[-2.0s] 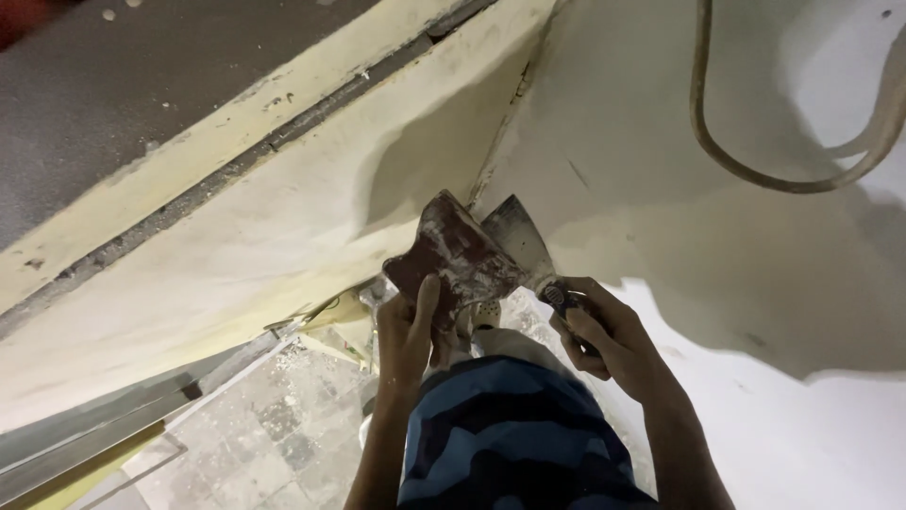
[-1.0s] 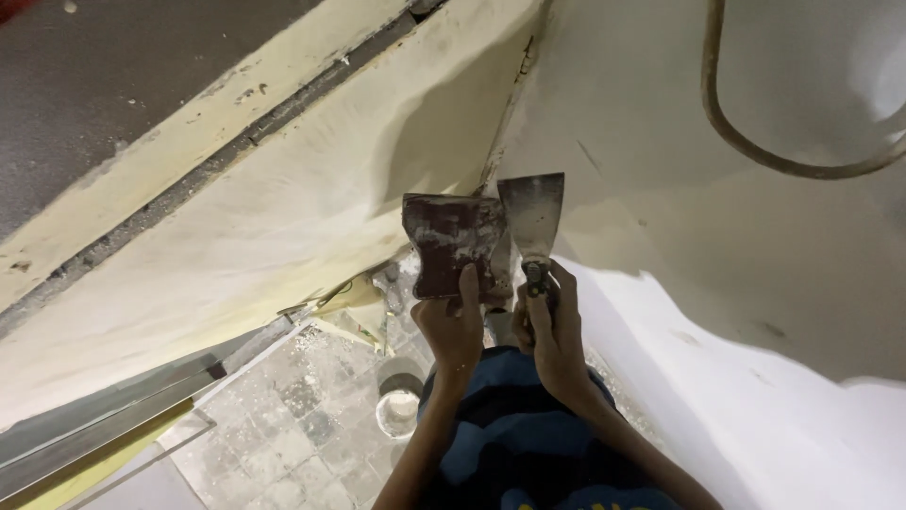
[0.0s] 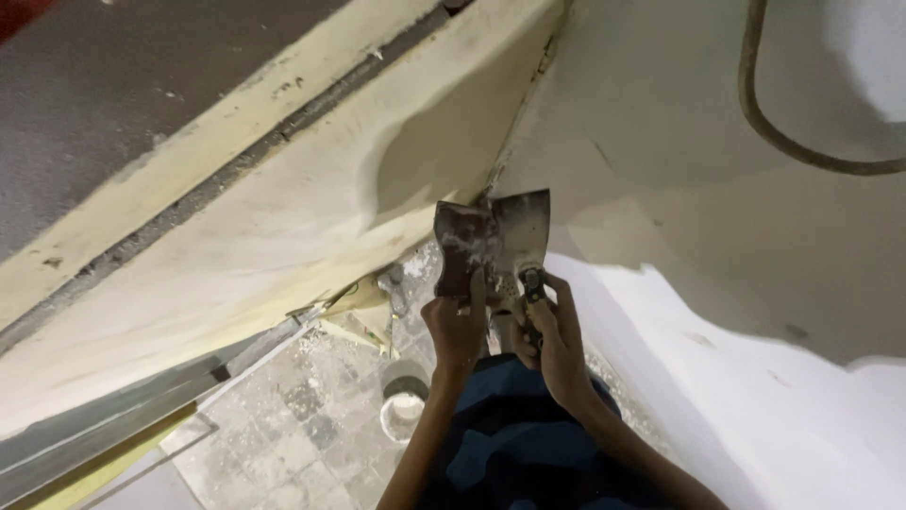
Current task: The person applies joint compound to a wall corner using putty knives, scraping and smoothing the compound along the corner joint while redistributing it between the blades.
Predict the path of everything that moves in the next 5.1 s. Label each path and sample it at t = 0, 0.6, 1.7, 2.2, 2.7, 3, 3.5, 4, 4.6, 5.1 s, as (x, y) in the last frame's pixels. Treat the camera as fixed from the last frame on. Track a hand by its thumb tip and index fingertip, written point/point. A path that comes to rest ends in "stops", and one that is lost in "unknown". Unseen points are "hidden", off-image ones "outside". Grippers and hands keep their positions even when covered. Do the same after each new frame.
wide maroon scraper: (466, 252) (451, 263) (455, 246) (465, 239) (452, 165) hidden hidden hidden hidden hidden
putty knife with black-yellow handle: (527, 261) (476, 287) (486, 266) (495, 254) (613, 186) hidden hidden hidden hidden hidden
left hand: (482, 276)/(483, 276) (473, 284)/(473, 281) (476, 281)/(467, 258) (480, 272)/(473, 253) (463, 218)/(453, 208) unknown
right hand: (538, 300)/(525, 276) (494, 338)/(480, 307) (493, 311)/(483, 287) (503, 299)/(490, 275) (623, 271)/(606, 224) unknown

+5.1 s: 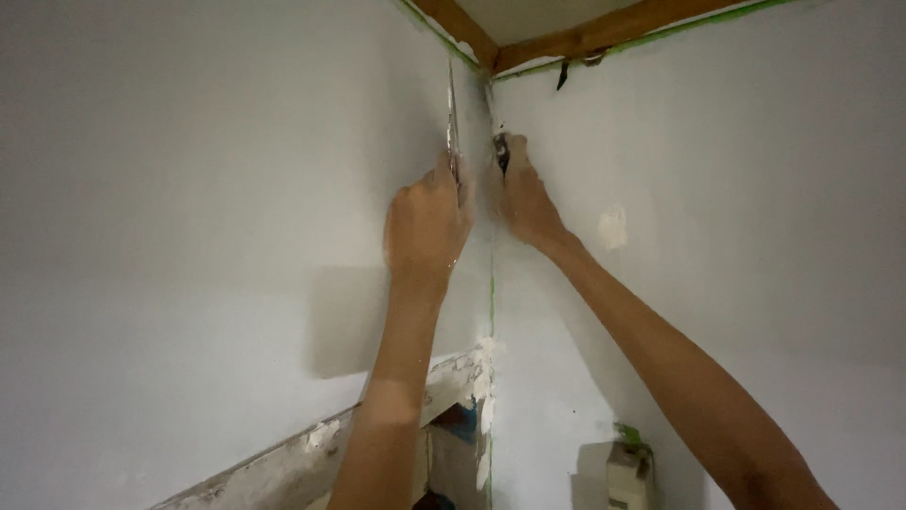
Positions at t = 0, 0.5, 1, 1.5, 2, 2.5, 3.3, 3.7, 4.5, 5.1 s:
wide maroon scraper: (453, 130) (454, 133) (456, 130) (456, 130) (459, 133) (436, 372) outside outside outside outside
putty knife with black-yellow handle: (497, 127) (493, 134) (495, 148) (509, 141) (507, 156) (546, 331) outside outside outside outside
left hand: (464, 164)/(450, 181) (466, 168)/(448, 180) (465, 163)/(451, 182) (466, 165)/(455, 180) (471, 169)/(455, 161) (437, 401)/(459, 450) outside outside outside outside
right hand: (496, 172)/(506, 151) (492, 179)/(502, 154) (494, 196)/(504, 173) (507, 189)/(516, 167) (505, 203)/(513, 185) (573, 375)/(561, 376) outside outside outside outside

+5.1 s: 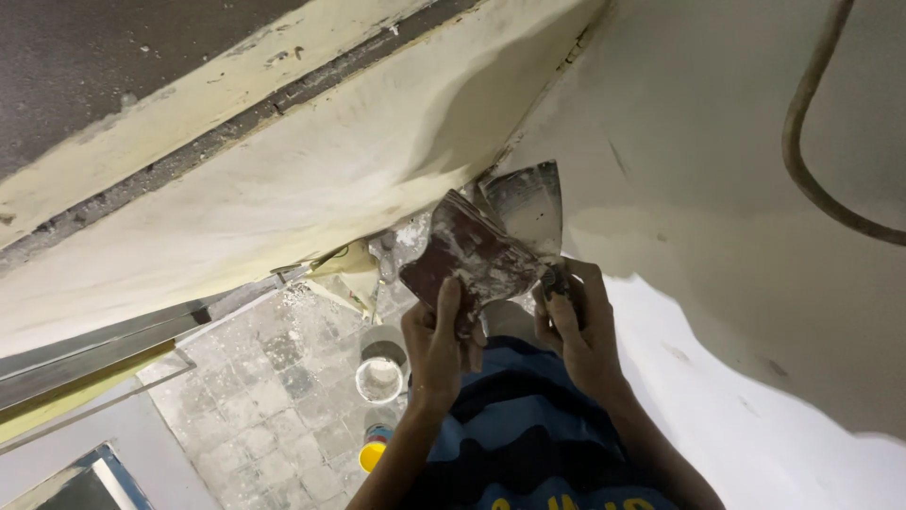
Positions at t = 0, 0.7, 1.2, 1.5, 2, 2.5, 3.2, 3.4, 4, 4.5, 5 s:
wide maroon scraper: (466, 259) (474, 255) (474, 266) (476, 269) (469, 267) (467, 263) (450, 258) (453, 258) (459, 261) (451, 266) (444, 262)
putty knife with black-yellow handle: (542, 248) (535, 268) (543, 270) (548, 289) (545, 295) (538, 299) (541, 270) (525, 276) (488, 297) (503, 293) (484, 306)
left hand: (447, 283)/(467, 323) (456, 278)/(470, 318) (455, 294)/(465, 337) (457, 292)/(466, 325) (454, 287)/(466, 316) (453, 281)/(459, 309) (455, 293)/(462, 297) (468, 290)/(469, 294) (466, 298)/(458, 276) (457, 297)/(447, 275) (454, 294)/(447, 275)
right hand: (554, 292)/(548, 268) (540, 321)/(544, 289) (551, 325)/(550, 303) (557, 341)/(560, 316) (562, 347)/(561, 319) (561, 349)/(551, 314) (543, 328)/(543, 289) (523, 330)/(521, 294) (486, 342)/(478, 318) (503, 344)/(494, 312) (493, 359)/(476, 325)

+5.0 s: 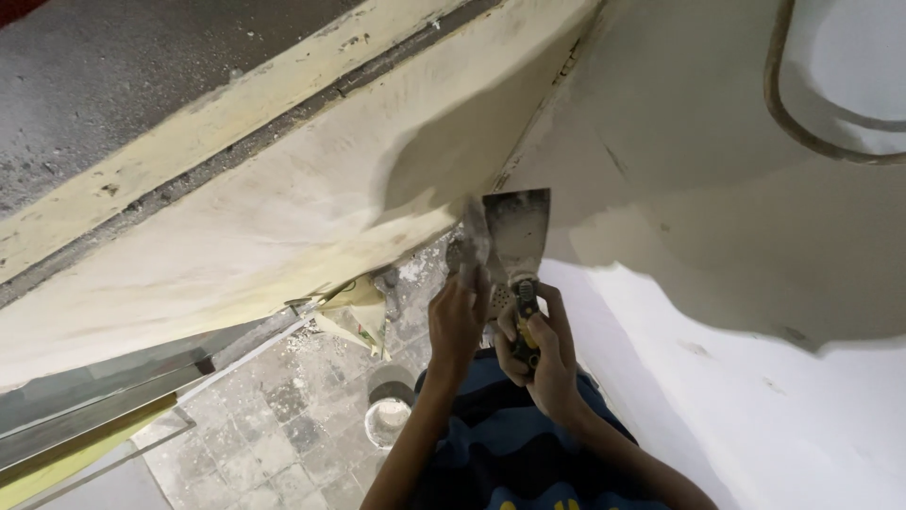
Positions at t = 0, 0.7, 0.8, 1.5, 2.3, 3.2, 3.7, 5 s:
wide maroon scraper: (473, 246) (453, 232) (452, 232) (507, 170) hidden hidden hidden hidden
putty knife with black-yellow handle: (522, 266) (564, 256) (554, 260) (621, 206) hidden hidden hidden hidden
left hand: (485, 277)/(476, 258) (463, 266)/(468, 269) (463, 265)/(468, 271) (505, 223)/(501, 201) unknown
right hand: (536, 315)/(517, 286) (562, 304)/(552, 277) (551, 307)/(544, 279) (636, 278)/(606, 237) unknown

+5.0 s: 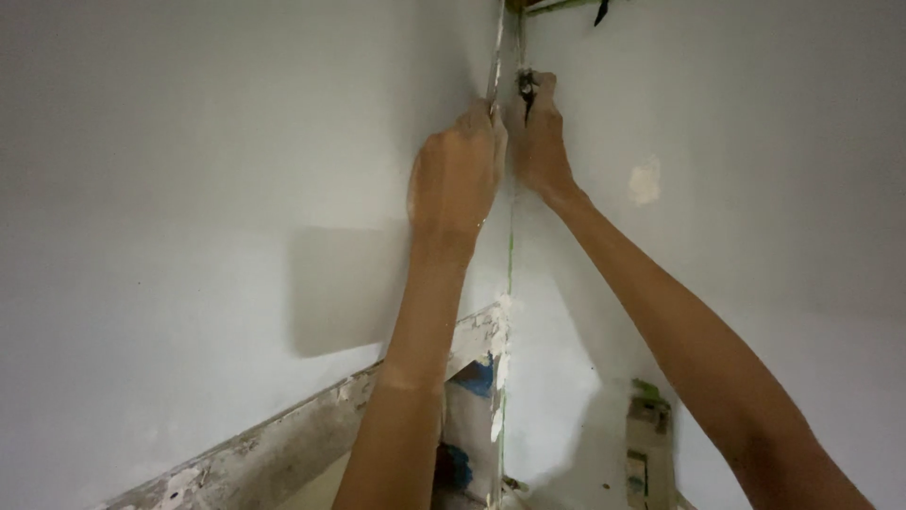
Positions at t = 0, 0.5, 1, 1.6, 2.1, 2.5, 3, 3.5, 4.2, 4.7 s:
putty knife with black-yellow handle: (525, 74) (532, 69) (527, 78) (521, 73) (518, 68) (523, 61) (522, 63) (561, 61) (550, 70) (526, 88)
right hand: (511, 97)/(524, 89) (529, 101)/(538, 84) (519, 109)/(537, 88) (516, 121)/(531, 100) (506, 108)/(524, 85) (517, 115)/(528, 75) (515, 115)/(526, 86) (565, 88)/(568, 79) (548, 98)/(554, 83) (518, 128)/(528, 111)

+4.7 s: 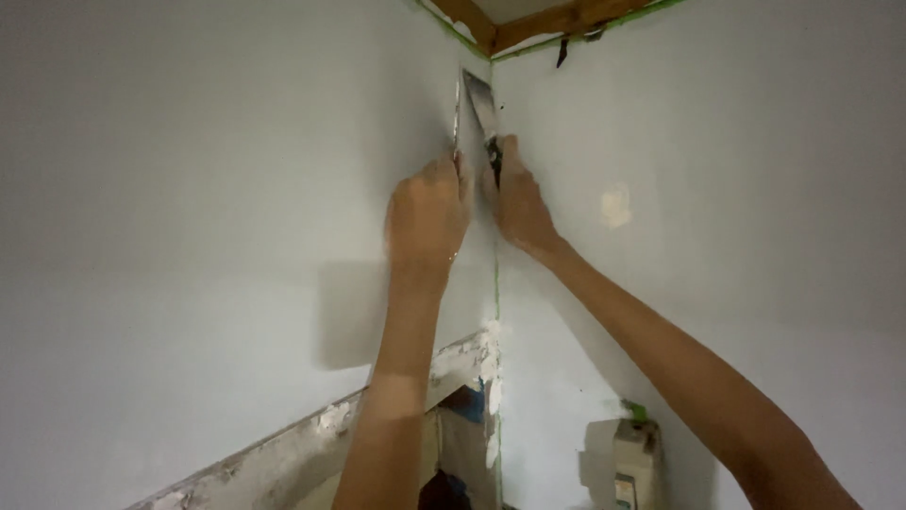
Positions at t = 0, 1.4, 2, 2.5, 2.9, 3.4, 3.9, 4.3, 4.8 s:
wide maroon scraper: (457, 125) (455, 131) outside outside outside outside outside outside outside
putty knife with black-yellow handle: (488, 129) (491, 160) outside outside outside outside outside outside outside
left hand: (460, 159)/(446, 184) (459, 163)/(448, 176) outside outside outside outside outside outside outside
right hand: (484, 165)/(493, 149) (497, 190)/(506, 177) outside outside outside outside outside outside outside

